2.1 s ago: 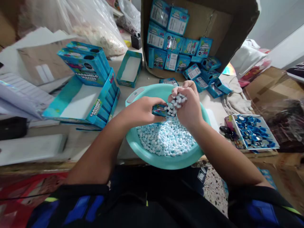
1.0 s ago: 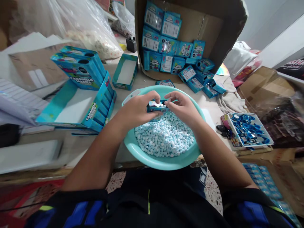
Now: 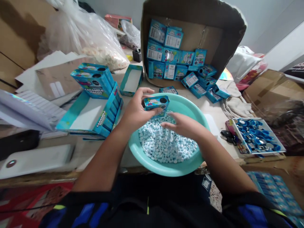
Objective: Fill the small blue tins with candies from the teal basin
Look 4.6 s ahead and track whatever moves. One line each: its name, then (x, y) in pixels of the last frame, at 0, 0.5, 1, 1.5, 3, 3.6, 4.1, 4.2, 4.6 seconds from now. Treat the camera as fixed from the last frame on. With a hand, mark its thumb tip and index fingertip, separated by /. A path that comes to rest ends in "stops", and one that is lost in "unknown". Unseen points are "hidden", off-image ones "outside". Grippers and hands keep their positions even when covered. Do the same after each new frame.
small blue candy tin: (156, 104) (155, 106) (158, 110) (166, 122) (162, 115) (161, 113) (163, 115) stops
handful of blue and white candies: hidden (160, 140) (167, 116) (180, 109) (170, 113) hidden hidden hidden hidden
left hand: (162, 110)/(153, 93) (160, 110)/(154, 95) (160, 115)/(159, 103) (170, 130)/(172, 117) (168, 121)/(167, 114) (166, 119)/(165, 110) (168, 124)/(170, 105) stops
right hand: (159, 126)/(163, 117) (158, 149)/(161, 144) (161, 119)/(167, 124) (179, 96)/(177, 101) (176, 103)/(172, 101) (169, 105)/(168, 114) (167, 115)/(168, 106) (168, 116)/(168, 105) (170, 115)/(168, 106)

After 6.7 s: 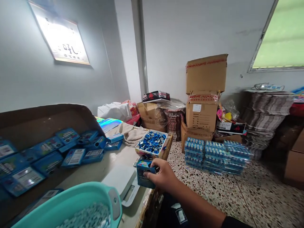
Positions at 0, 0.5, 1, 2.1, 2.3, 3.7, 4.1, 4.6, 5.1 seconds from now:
small blue candy tin: (146, 174) (153, 171) (129, 170) (121, 176) (121, 176) (121, 176) (121, 176) (120, 175) (60, 193)
right hand: (144, 173)/(150, 170) (152, 172)/(155, 160) (129, 177)/(133, 164) (141, 184)/(144, 172) (142, 182)/(145, 171) (151, 168)/(152, 163) (137, 182)/(136, 176) outside outside

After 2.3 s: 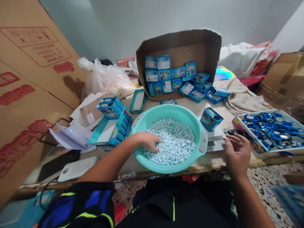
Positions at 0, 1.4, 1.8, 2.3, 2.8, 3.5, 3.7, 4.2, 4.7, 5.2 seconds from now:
small blue candy tin: (211, 120) (211, 120) (211, 120) (211, 117) (181, 96) (159, 117) (159, 117) (160, 117) (160, 117) (156, 112)
right hand: (225, 140)/(233, 135) (245, 140)/(250, 138) (229, 138)/(232, 133) (159, 159)/(160, 149) (164, 146)/(163, 143) (169, 114)/(166, 115) (166, 116)/(163, 114) (167, 115)/(164, 110) (166, 115)/(162, 105) (173, 126)/(171, 123)

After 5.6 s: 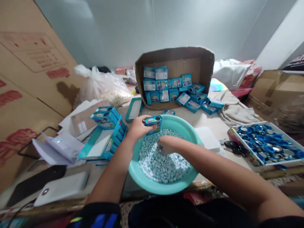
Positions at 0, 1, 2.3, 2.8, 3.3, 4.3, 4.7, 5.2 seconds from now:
small blue candy tin: (153, 124) (155, 128) (152, 128) (150, 128) (153, 132) (155, 132) (157, 125) (214, 126)
left hand: (158, 127)/(154, 119) (159, 135)/(157, 126) (155, 130)/(152, 122) (154, 131)/(151, 122) (156, 136)/(154, 126) (157, 137)/(157, 128) (157, 131)/(155, 121) (163, 139)/(161, 131)
right hand: (163, 154)/(160, 151) (165, 126)/(163, 125) (166, 124)/(160, 117) (161, 162)/(159, 155) unknown

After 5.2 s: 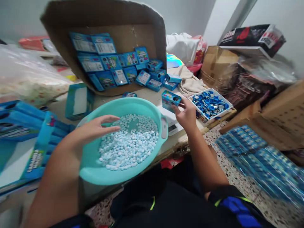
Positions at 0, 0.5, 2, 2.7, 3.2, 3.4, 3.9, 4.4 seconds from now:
small blue candy tin: (171, 101) (170, 105) (169, 110) outside outside outside outside outside
small blue candy tin: (129, 95) (129, 95) (129, 95) (129, 95) (129, 95) (129, 95) (129, 97) (87, 88)
left hand: (122, 129)/(120, 121) (127, 146)/(127, 138) (124, 121)/(124, 118) (44, 138)/outside (39, 136)/outside (18, 131)/outside (135, 98)/(128, 92) (102, 94)/(80, 70)
right hand: (172, 105)/(173, 99) (194, 120)/(192, 115) (170, 112)/(168, 102) (132, 141)/(124, 117) (179, 121)/(181, 116) (189, 120)/(196, 118) (189, 120)/(192, 120) (183, 122)/(185, 120)

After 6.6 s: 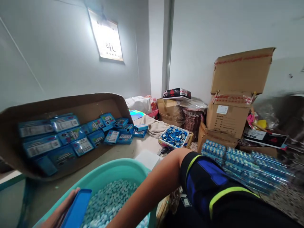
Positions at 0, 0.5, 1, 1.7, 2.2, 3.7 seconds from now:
small blue candy tin: hidden hidden hidden (67, 216) (75, 211) (86, 216)

